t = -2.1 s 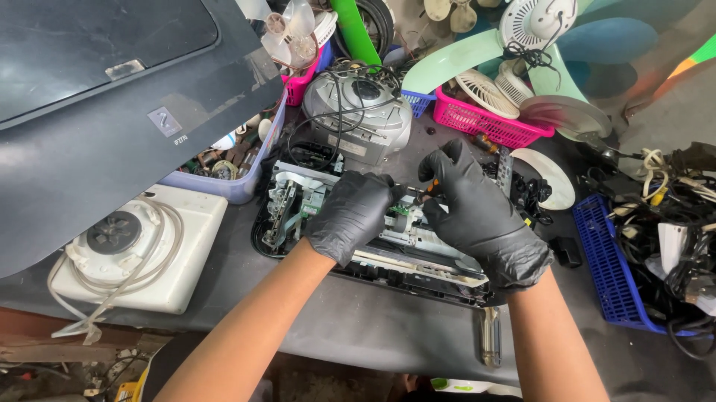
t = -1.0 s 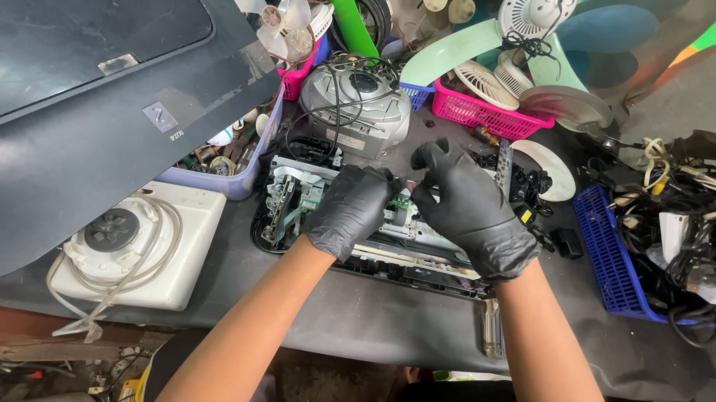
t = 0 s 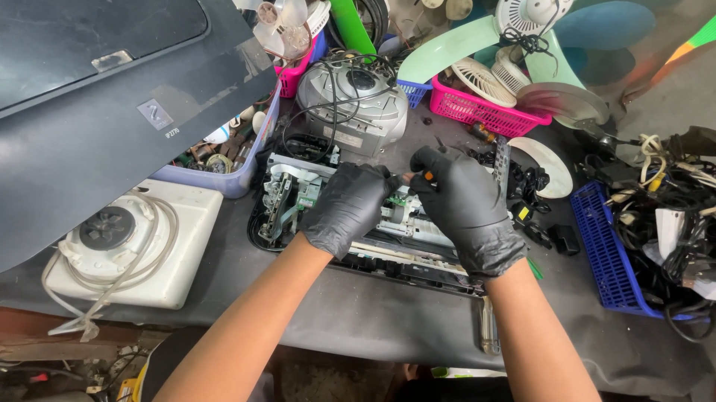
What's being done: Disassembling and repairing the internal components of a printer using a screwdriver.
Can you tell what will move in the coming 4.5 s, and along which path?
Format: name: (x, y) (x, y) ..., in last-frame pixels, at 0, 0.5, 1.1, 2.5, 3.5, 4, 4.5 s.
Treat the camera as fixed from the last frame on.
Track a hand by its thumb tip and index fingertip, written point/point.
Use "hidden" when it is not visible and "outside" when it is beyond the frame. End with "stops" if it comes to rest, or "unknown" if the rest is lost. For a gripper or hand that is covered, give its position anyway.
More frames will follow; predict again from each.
right hand: (414, 176)/(416, 166) (415, 178)/(418, 161) (414, 185)/(409, 173) (414, 182)/(418, 167) (415, 175)/(423, 167) (423, 189)/(423, 166) (424, 184)/(419, 174)

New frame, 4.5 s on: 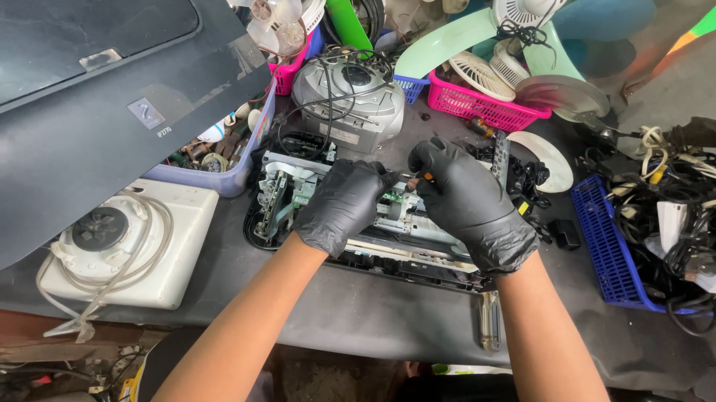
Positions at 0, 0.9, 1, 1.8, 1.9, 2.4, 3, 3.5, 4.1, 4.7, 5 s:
black and orange screwdriver: (423, 175) (420, 174) (424, 172) (447, 176) (457, 177) (466, 177) (444, 182) (436, 181) (431, 178) (424, 178) (426, 172)
left hand: (384, 190)/(390, 182) (383, 190)/(389, 183) (387, 192)/(393, 185) (387, 196)/(394, 186) (392, 203)/(393, 191) (393, 189)/(382, 194) (394, 195)/(384, 193) (384, 197)/(387, 184) (385, 195)/(384, 190) (389, 193)/(389, 182) (391, 193)/(389, 185)
right hand: (420, 180)/(415, 169) (414, 175)/(424, 169) (417, 182)/(421, 163) (426, 172)/(439, 171) (442, 170)/(453, 166) (456, 165)/(464, 170) (428, 181)/(434, 180) (428, 183)/(430, 178) (420, 177)/(421, 168) (412, 180)/(409, 146) (421, 173)/(413, 153)

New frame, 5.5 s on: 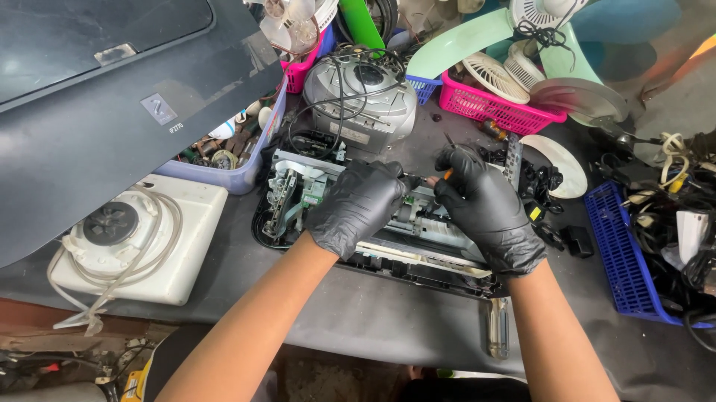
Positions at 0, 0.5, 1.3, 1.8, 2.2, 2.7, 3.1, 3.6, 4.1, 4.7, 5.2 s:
black and orange screwdriver: (444, 176) (467, 184) (484, 212) (488, 191) (465, 204) (486, 194) (505, 193) (565, 211) (592, 242) (583, 244) (603, 219)
opened printer chassis: (383, 223) (384, 223) (389, 220) (389, 220) (387, 221) (388, 222) (387, 218) (395, 216) (398, 214) (392, 214) (391, 216)
left hand: (404, 196)/(399, 189) (408, 203)/(397, 196) (408, 212)/(395, 196) (403, 215)/(397, 198) (404, 241)/(397, 190) (415, 241)/(403, 181) (427, 226)/(408, 176) (450, 212)/(435, 178) (557, 271)/(544, 214) (542, 253)/(533, 210) (454, 203)/(441, 179)
right hand: (433, 181)/(435, 166) (452, 183)/(457, 175) (475, 206)/(480, 206) (485, 177)/(494, 180) (454, 200)/(452, 197) (483, 185)/(491, 180) (502, 190)/(513, 184) (570, 209)/(581, 203) (597, 236)/(602, 233) (569, 244)/(579, 236) (599, 206)/(614, 199)

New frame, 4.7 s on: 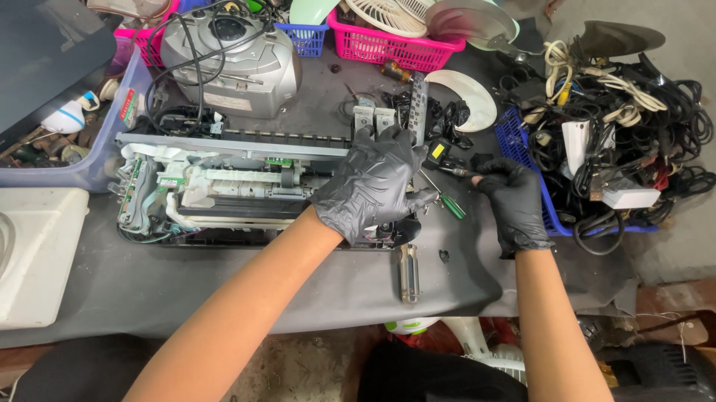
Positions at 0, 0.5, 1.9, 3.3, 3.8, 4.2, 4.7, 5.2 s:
black and orange screwdriver: (483, 175) (478, 146) (347, 173) (366, 155) (354, 148) (331, 142) (340, 114) (316, 145)
left hand: (428, 192)/(418, 149) (327, 158)/(314, 133) (294, 179)/(278, 149) (290, 157)/(275, 145) (293, 169)/(280, 152) (287, 166)/(284, 148) (269, 154)/(279, 144) (271, 161)/(269, 158)
right hand: (470, 178)/(479, 168) (471, 133)/(486, 123) (338, 174)/(340, 169) (355, 152)/(364, 139) (349, 139)/(363, 125) (325, 133)/(341, 117) (335, 103)/(362, 73) (295, 171)/(305, 142)

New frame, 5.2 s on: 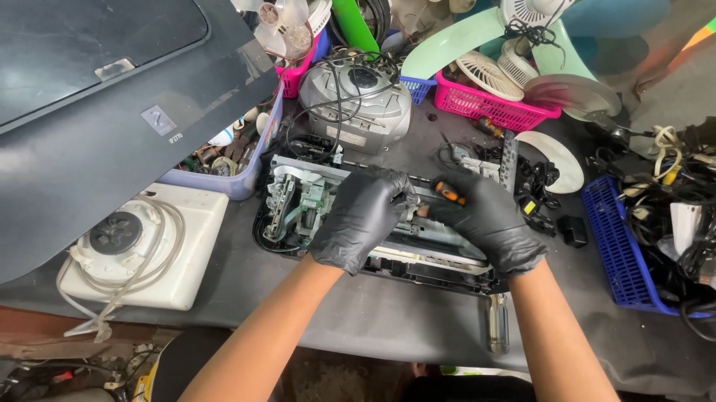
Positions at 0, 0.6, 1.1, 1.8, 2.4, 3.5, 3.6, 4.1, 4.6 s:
black and orange screwdriver: (444, 191) (430, 191) (431, 190) (497, 192) (465, 191) (459, 195) stops
left hand: (405, 199)/(405, 197) (400, 200)/(400, 197) (409, 196)/(416, 190) (423, 182)/(422, 172) (416, 179)/(412, 164) (414, 180)/(413, 168) stops
right hand: (421, 210)/(432, 186) (428, 202)/(431, 185) (428, 196)/(426, 183) (542, 149)/(506, 170) (464, 189)/(467, 177) (456, 194)/(463, 189) (450, 202)/(464, 190) (438, 208)/(455, 191) (469, 185)/(471, 176)

